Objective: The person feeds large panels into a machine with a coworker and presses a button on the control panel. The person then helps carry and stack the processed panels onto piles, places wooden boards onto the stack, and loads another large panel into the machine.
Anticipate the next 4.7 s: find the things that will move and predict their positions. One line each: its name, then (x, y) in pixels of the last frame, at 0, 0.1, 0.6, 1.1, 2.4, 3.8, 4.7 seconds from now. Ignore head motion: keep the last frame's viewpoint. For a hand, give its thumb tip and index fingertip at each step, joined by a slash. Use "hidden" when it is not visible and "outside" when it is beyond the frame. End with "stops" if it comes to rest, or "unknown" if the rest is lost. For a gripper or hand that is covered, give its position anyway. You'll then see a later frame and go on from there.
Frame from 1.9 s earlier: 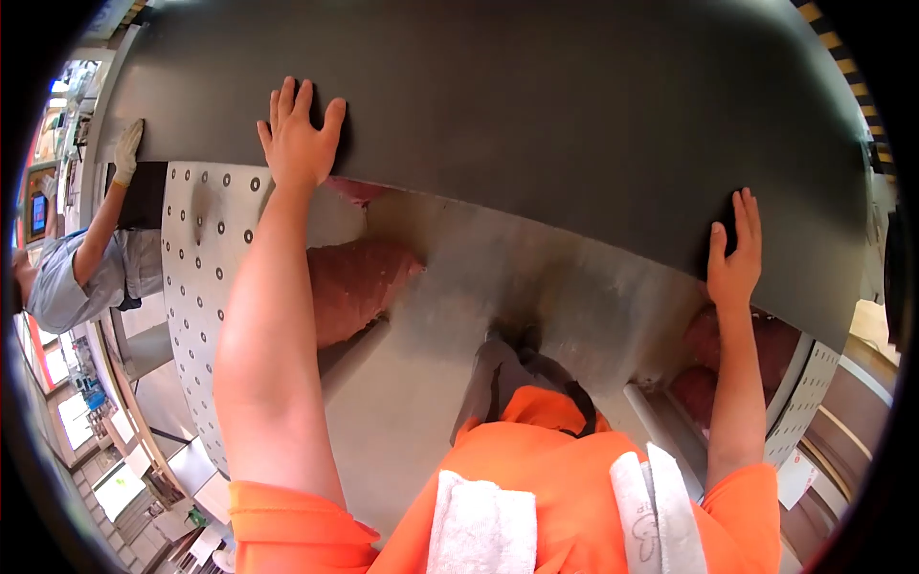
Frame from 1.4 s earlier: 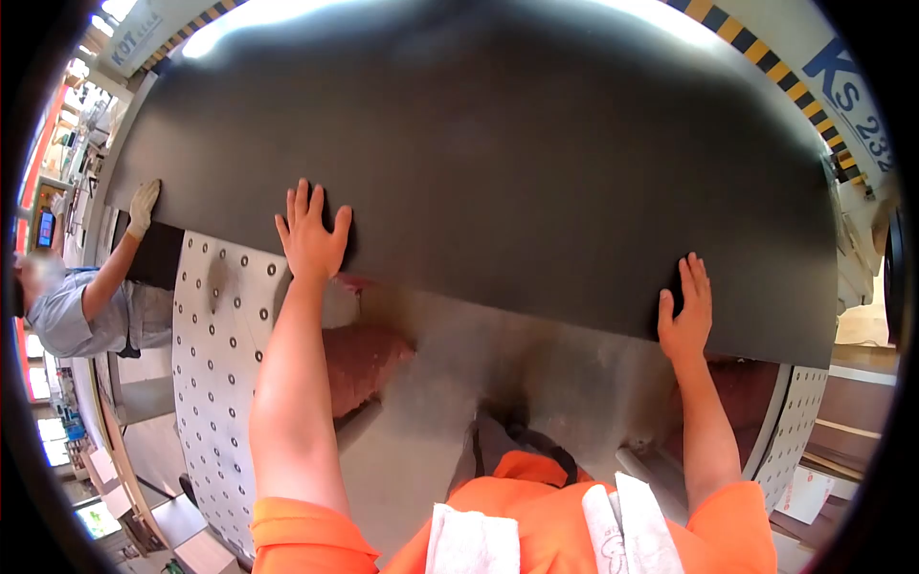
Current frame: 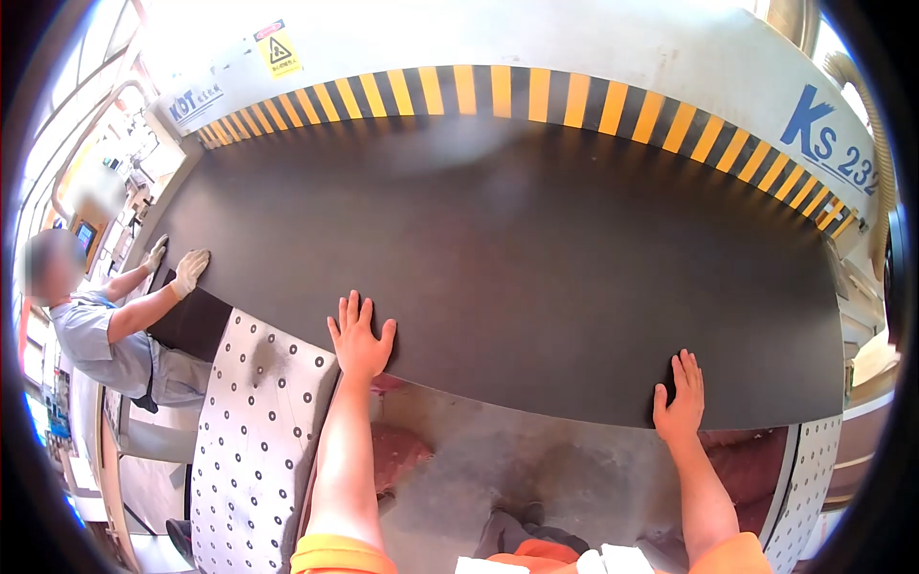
large dark laminated panel: (503, 251) (499, 251) (467, 255) (459, 258) (403, 255) (355, 307) (422, 299)
left hand: (389, 323)/(365, 301) (389, 323)/(366, 302) (389, 323)/(365, 302) (386, 323)/(364, 302) outside outside outside

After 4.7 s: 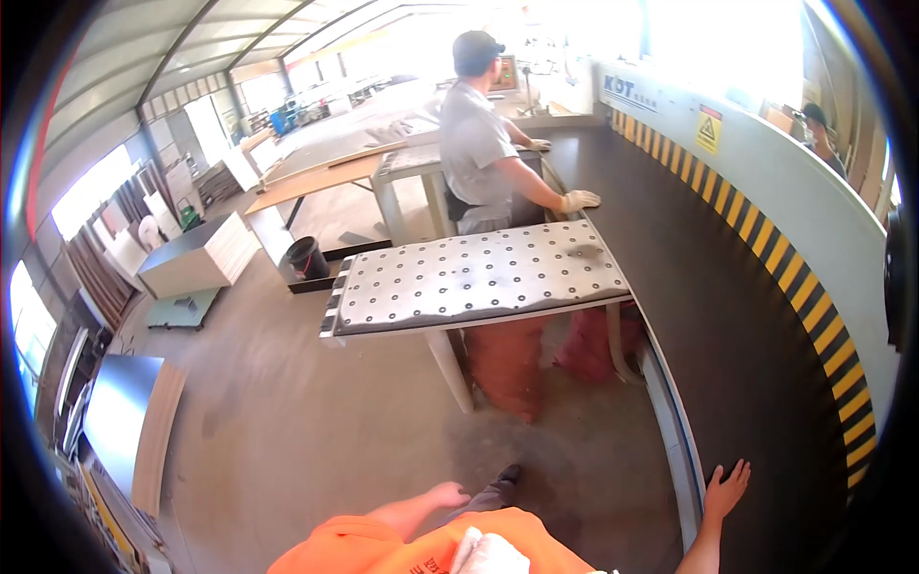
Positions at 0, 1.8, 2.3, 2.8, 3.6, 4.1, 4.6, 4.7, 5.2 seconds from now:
large dark laminated panel: (704, 294) (718, 313) (719, 308) (721, 304) (715, 289) (706, 292) (720, 297) stops
left hand: (471, 499)/(462, 492) (491, 497)/(485, 490) (492, 494)/(484, 488) (498, 490)/(490, 481) (506, 430)/(502, 426) (613, 311)/(616, 303) (645, 295)/(644, 279) (645, 295)/(644, 279) (657, 291)/(655, 273)

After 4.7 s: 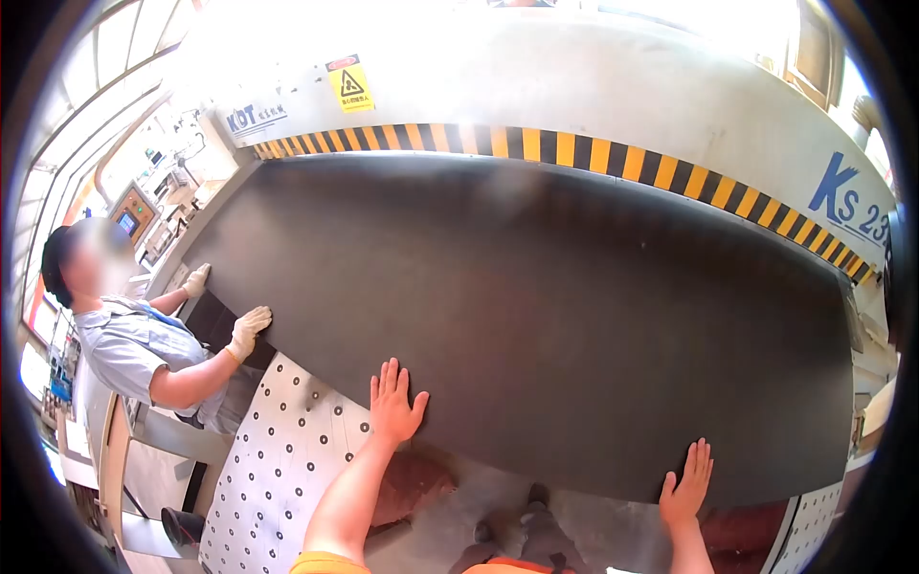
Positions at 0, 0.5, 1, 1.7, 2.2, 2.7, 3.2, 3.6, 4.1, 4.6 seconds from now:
large dark laminated panel: (517, 301) (503, 301) (492, 239) (522, 195) (534, 179) (539, 173) (544, 168) (543, 168) (546, 164) (470, 155)
left hand: (424, 394)/(403, 370) (432, 371)/(410, 347) (476, 281)/(454, 264) (509, 209)/(489, 197) (518, 189)/(499, 178) unknown
right hand: (674, 477)/(697, 445) (677, 447)/(697, 421) (698, 341)/(706, 321) (696, 258)/(702, 244) (695, 233)/(700, 222) unknown

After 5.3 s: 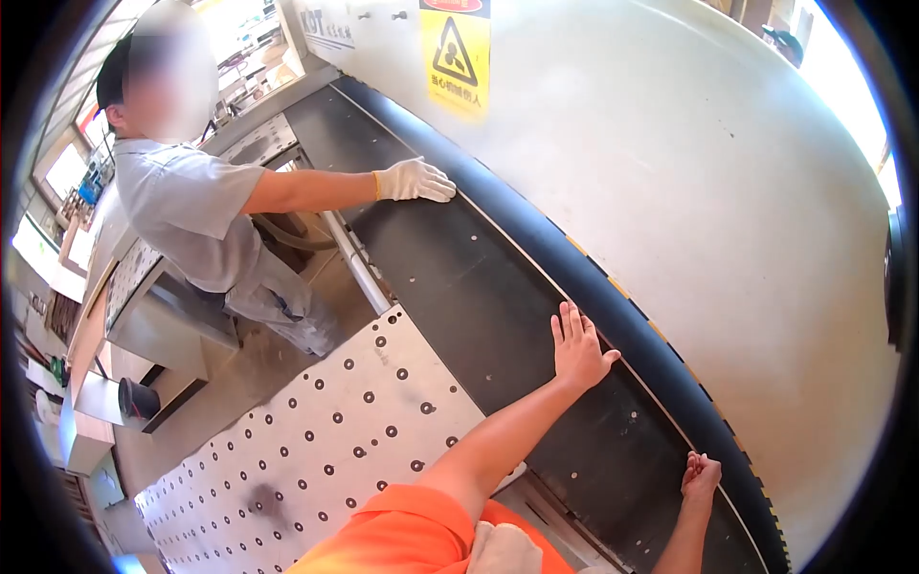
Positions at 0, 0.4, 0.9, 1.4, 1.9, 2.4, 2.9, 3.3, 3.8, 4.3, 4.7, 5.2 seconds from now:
large dark laminated panel: (582, 280) (579, 299) (605, 336) hidden hidden hidden hidden hidden hidden hidden hidden hidden
left hand: (615, 351)/(580, 314) (616, 355)/(580, 314) (599, 390)/(585, 345) outside outside outside outside outside outside unknown
right hand: (706, 454)/(698, 451) (709, 455)/(702, 452) (707, 453)/(697, 449) (692, 433)/(684, 431) outside outside outside outside outside outside outside outside

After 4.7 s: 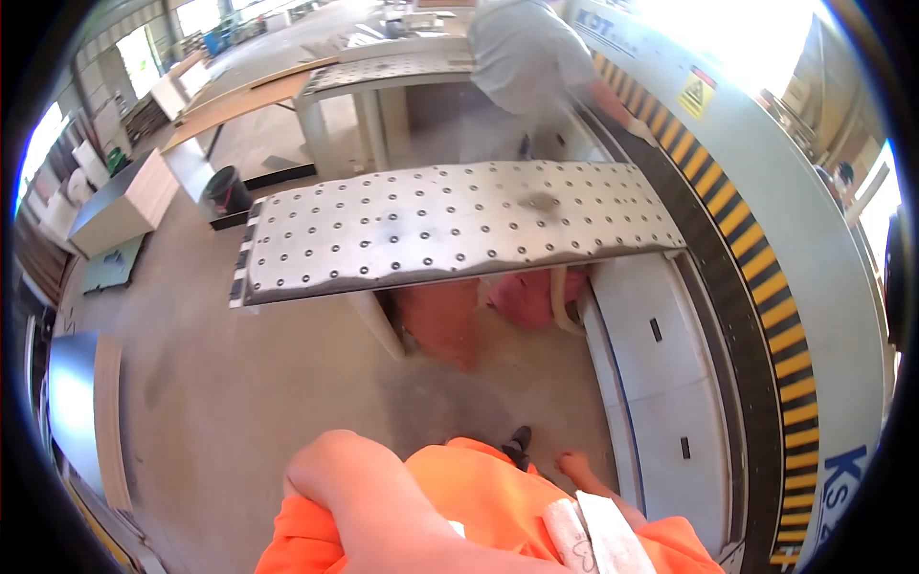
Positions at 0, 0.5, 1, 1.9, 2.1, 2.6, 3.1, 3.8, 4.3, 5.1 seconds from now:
right hand: (557, 457)/(555, 457) (553, 451)/(550, 452) (555, 455)/(551, 456) (557, 463)/(555, 463) (555, 451)/(553, 452) (547, 449)/(547, 450) (553, 457)/(555, 455) (554, 453)/(552, 454) (552, 460)/(550, 461) (609, 467)/(608, 466)

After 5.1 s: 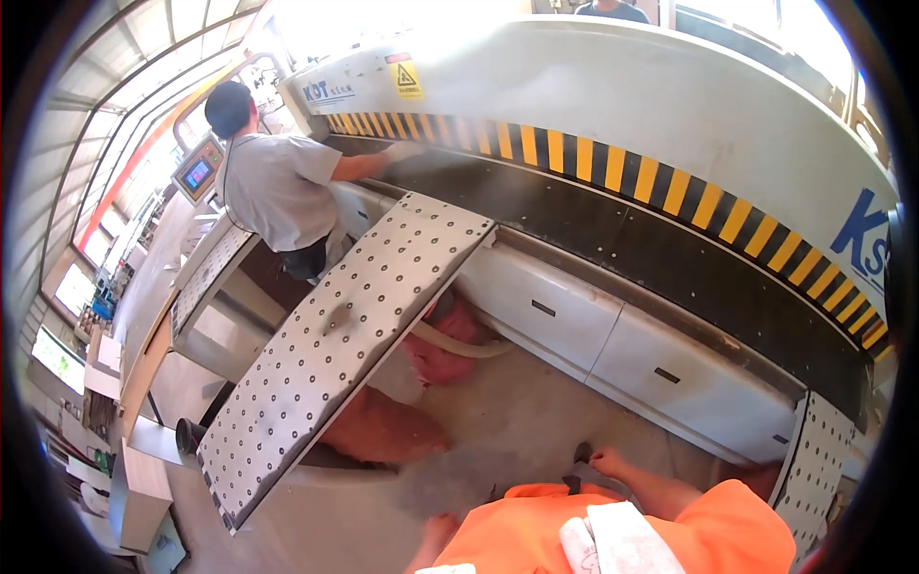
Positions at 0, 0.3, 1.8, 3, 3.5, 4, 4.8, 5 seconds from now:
large dark laminated panel: hidden hidden (559, 166) (559, 166) (589, 292) (529, 285) (470, 321) (442, 345)
left hand: (454, 515)/(452, 516) (524, 476)/(520, 480) (519, 492)/(515, 497) outside (487, 522)/(491, 528) (496, 373)/(507, 371) (490, 442)/(493, 441) (471, 461)/(474, 459)
right hand: (588, 465)/(589, 462) (643, 436)/(643, 435) (606, 448)/(604, 443) (564, 548)/(566, 540) (740, 462)/(722, 456) (750, 462)/(739, 455) (718, 473)/(723, 465) (711, 467)/(713, 459)

